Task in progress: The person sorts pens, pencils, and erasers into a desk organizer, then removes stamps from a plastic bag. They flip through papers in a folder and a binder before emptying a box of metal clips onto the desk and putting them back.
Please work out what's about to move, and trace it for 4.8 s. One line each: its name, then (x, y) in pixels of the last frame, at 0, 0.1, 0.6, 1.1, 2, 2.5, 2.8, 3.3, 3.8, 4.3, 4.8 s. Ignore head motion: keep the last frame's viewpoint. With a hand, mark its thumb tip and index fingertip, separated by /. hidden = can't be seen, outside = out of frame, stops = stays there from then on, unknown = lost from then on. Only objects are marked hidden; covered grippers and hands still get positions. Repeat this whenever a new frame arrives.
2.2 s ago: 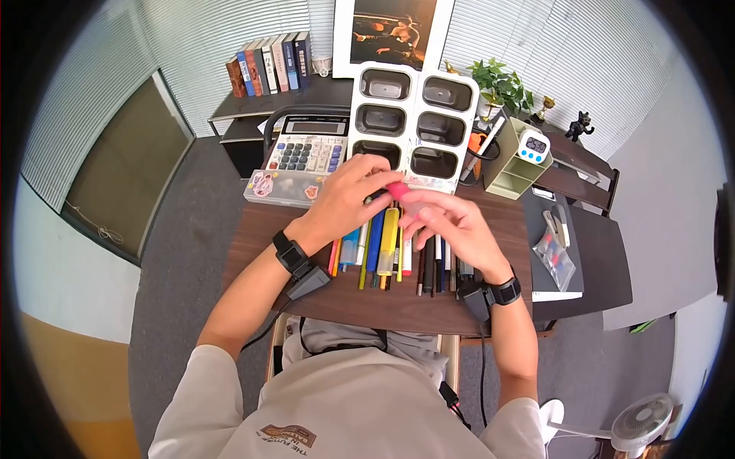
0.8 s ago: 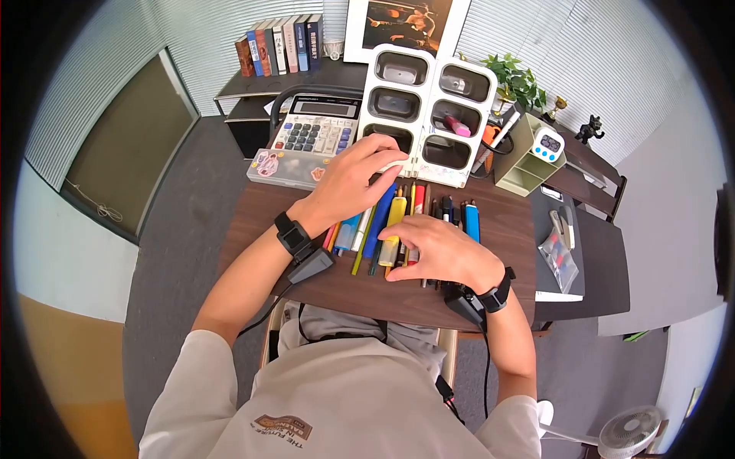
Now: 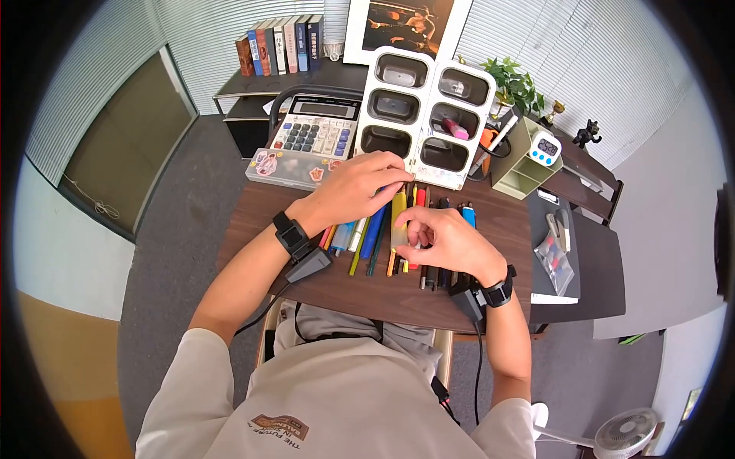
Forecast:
yellow highlighter: (399, 220) (401, 216) (397, 212) (398, 211) (447, 147) (447, 132) (439, 127) (439, 127) (438, 125) (444, 129) (444, 129)
blue highlighter: (469, 217) (469, 217) (469, 217) (469, 217) (469, 217) (469, 217) (469, 217) (469, 217) (469, 217) (469, 217) (458, 228)
left hand: (395, 186)/(407, 177) (389, 191)/(406, 183) (383, 181)/(399, 174) (386, 190)/(403, 183) (394, 175)/(403, 152) (395, 177)/(401, 161) (395, 177)/(401, 163) (394, 177)/(400, 164) (394, 177)/(398, 164) (395, 177)/(396, 167) (397, 179)/(399, 172)
right hand: (401, 254)/(403, 230) (407, 245)/(408, 225) (395, 255)/(402, 226) (401, 243)/(410, 219) (462, 176)/(451, 156) (453, 146)/(453, 123) (464, 152)/(470, 126) (453, 157)/(462, 126) (444, 133)/(443, 119) (466, 154)/(474, 137) (462, 244)/(477, 231)

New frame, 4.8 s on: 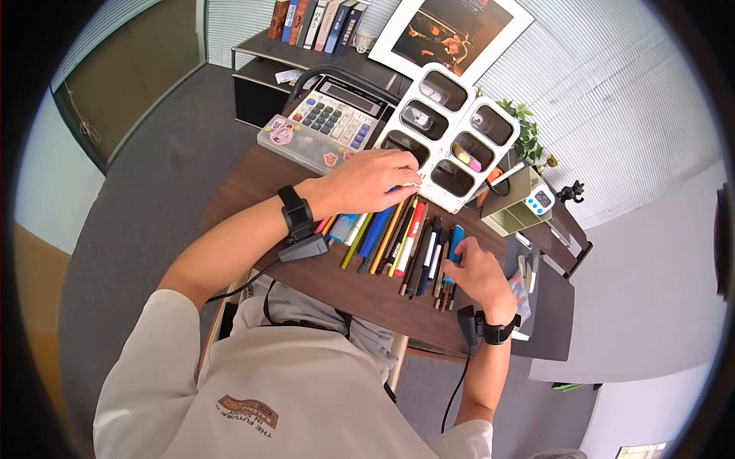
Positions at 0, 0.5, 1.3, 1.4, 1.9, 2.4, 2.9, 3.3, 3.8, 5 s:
blue highlighter: (455, 249) (424, 203) (472, 150) (470, 150) (468, 149) stops
left hand: (412, 189)/(416, 183) (406, 195)/(419, 183) (414, 186)/(421, 169) (413, 186)/(420, 170) (412, 186)/(418, 173) (412, 186)/(415, 174) (413, 187)/(417, 175) (414, 184)/(412, 176) (411, 182)/(408, 175) (408, 174)/(401, 172)
right hand: (448, 263)/(463, 255) (425, 225)/(438, 204) (470, 160)/(474, 142) (467, 159)/(471, 142) (484, 181)/(491, 177) (462, 257)/(461, 258) (479, 186)/(485, 178) (465, 148)/(475, 145) (468, 148)/(475, 146) (473, 149)/(480, 146)

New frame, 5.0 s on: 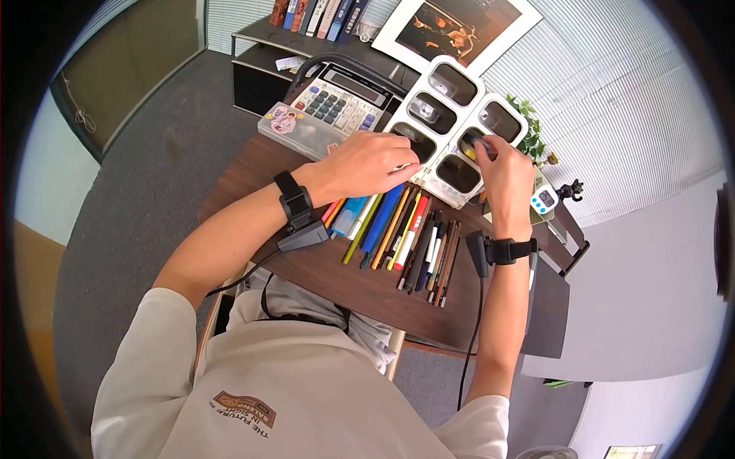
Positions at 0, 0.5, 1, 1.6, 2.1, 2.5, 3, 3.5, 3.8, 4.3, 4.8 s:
blue highlighter: (349, 213) (349, 213) (359, 194) (507, 161) (485, 154) stops
thick blue marker: (381, 219) (381, 219) (381, 219) (381, 219) (381, 219) (381, 219) (381, 219) (381, 219) (381, 219) (406, 224) (423, 211)
left hand: (414, 169)/(407, 166) (409, 150)/(400, 147) (402, 146)/(392, 143) (404, 152)/(395, 148) (404, 150)/(398, 147) (387, 169)/(370, 163) (366, 220)/(362, 212) (384, 227)/(378, 220) (386, 247)/(413, 204) (382, 269)/(435, 208) (397, 262)/(453, 193)
right hand: (480, 146)/(488, 143) (447, 160)/(454, 155) (363, 229)/(346, 213) (509, 176)/(514, 155) (489, 164)/(491, 145) (492, 217)/(492, 220) (465, 258)/(460, 267) (467, 247)/(460, 260) (471, 225)/(461, 232) (468, 219)/(457, 224) (454, 220)/(440, 226)

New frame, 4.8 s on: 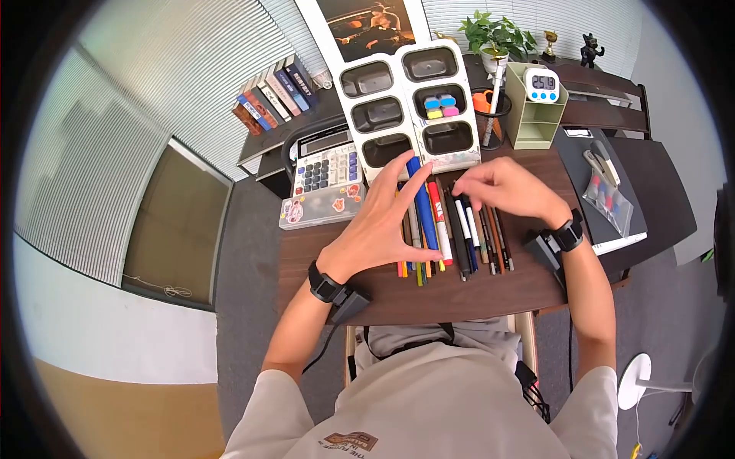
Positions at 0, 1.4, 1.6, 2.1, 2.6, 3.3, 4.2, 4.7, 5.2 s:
thick blue marker: (421, 203) (373, 125) stops
red and white marker: (440, 223) (440, 223) (440, 223) (440, 223) (440, 223) (440, 215) (445, 207) (366, 139) (380, 123)
left hand: (436, 261)/(432, 167) (373, 138)/(370, 119) (369, 139)/(367, 121) (365, 140)/(365, 123) (424, 255)/(438, 246) (436, 269)/(449, 257) (431, 261)/(448, 247) (367, 145)/(369, 129) (371, 139)/(375, 124)
right hand: (461, 186)/(461, 198) (461, 163)/(451, 187) (461, 162)/(451, 185) (467, 158)/(454, 176) (471, 155)/(456, 172) (468, 159)/(452, 174) (471, 157)/(455, 171) (469, 158)/(453, 172) (476, 158)/(471, 168)

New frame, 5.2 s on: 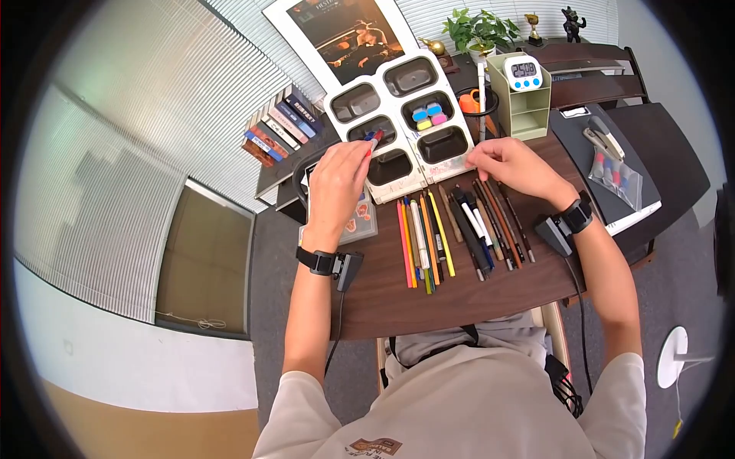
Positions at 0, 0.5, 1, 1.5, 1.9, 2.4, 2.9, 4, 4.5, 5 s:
white marker with green end: (419, 233) (419, 233) (419, 233) (426, 226) (415, 222) (376, 220) (372, 268) (376, 194) (355, 182) (364, 181)
thick black marker: (470, 238) (470, 238) (470, 238) (470, 238) (470, 238) (470, 238) (470, 238) (422, 256) (361, 157) (371, 146)
left hand: (367, 159)/(368, 145) (378, 215)/(372, 203) (410, 251)/(416, 228) (419, 269)/(435, 256) (415, 268)/(431, 253) (370, 226)/(376, 212) (345, 268)/(346, 264) (355, 200)/(348, 189) (323, 187)/(324, 179) (335, 188)/(331, 179)
right hand: (470, 159)/(469, 170) (489, 181)/(511, 201) (480, 189)/(503, 210) (477, 189)/(501, 209) (478, 190)/(498, 207) (479, 192)/(495, 207) (478, 192)/(495, 208) (468, 271)/(444, 270) (393, 152)/(374, 142) (386, 151)/(372, 138)

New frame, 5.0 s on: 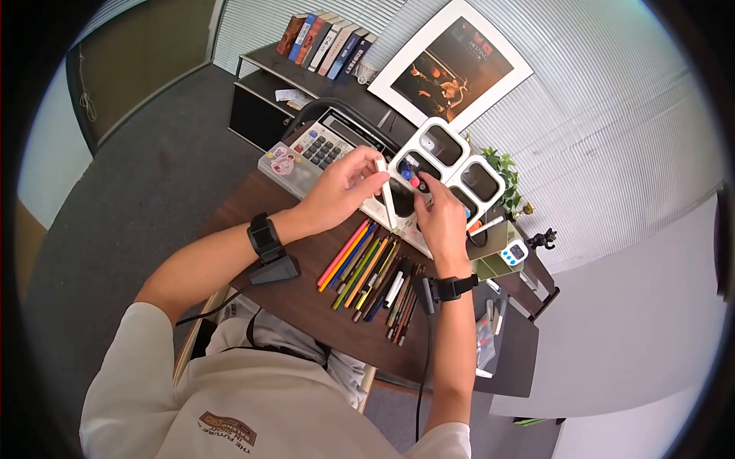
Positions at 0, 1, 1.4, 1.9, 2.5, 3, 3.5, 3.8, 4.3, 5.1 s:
white marker with green end: (386, 193) (388, 211) (398, 233) (405, 226) (440, 197) (421, 184) stops
left hand: (381, 179)/(383, 169) (387, 220)/(401, 214) (394, 241)/(408, 234) (385, 222)/(387, 210) (391, 244)/(362, 235) (384, 256)/(353, 245) (381, 269)/(362, 258) (380, 268)/(367, 260) (380, 258)/(370, 252) (381, 256)/(389, 251)
right hand: (420, 196)/(424, 178) (427, 257)/(426, 251) (409, 255)/(422, 228) (446, 253)/(439, 242) (450, 218)/(450, 200) (434, 249)/(426, 245) (423, 278)/(419, 288) (421, 276)/(416, 284) (405, 272)/(411, 258) (417, 262)/(419, 257)

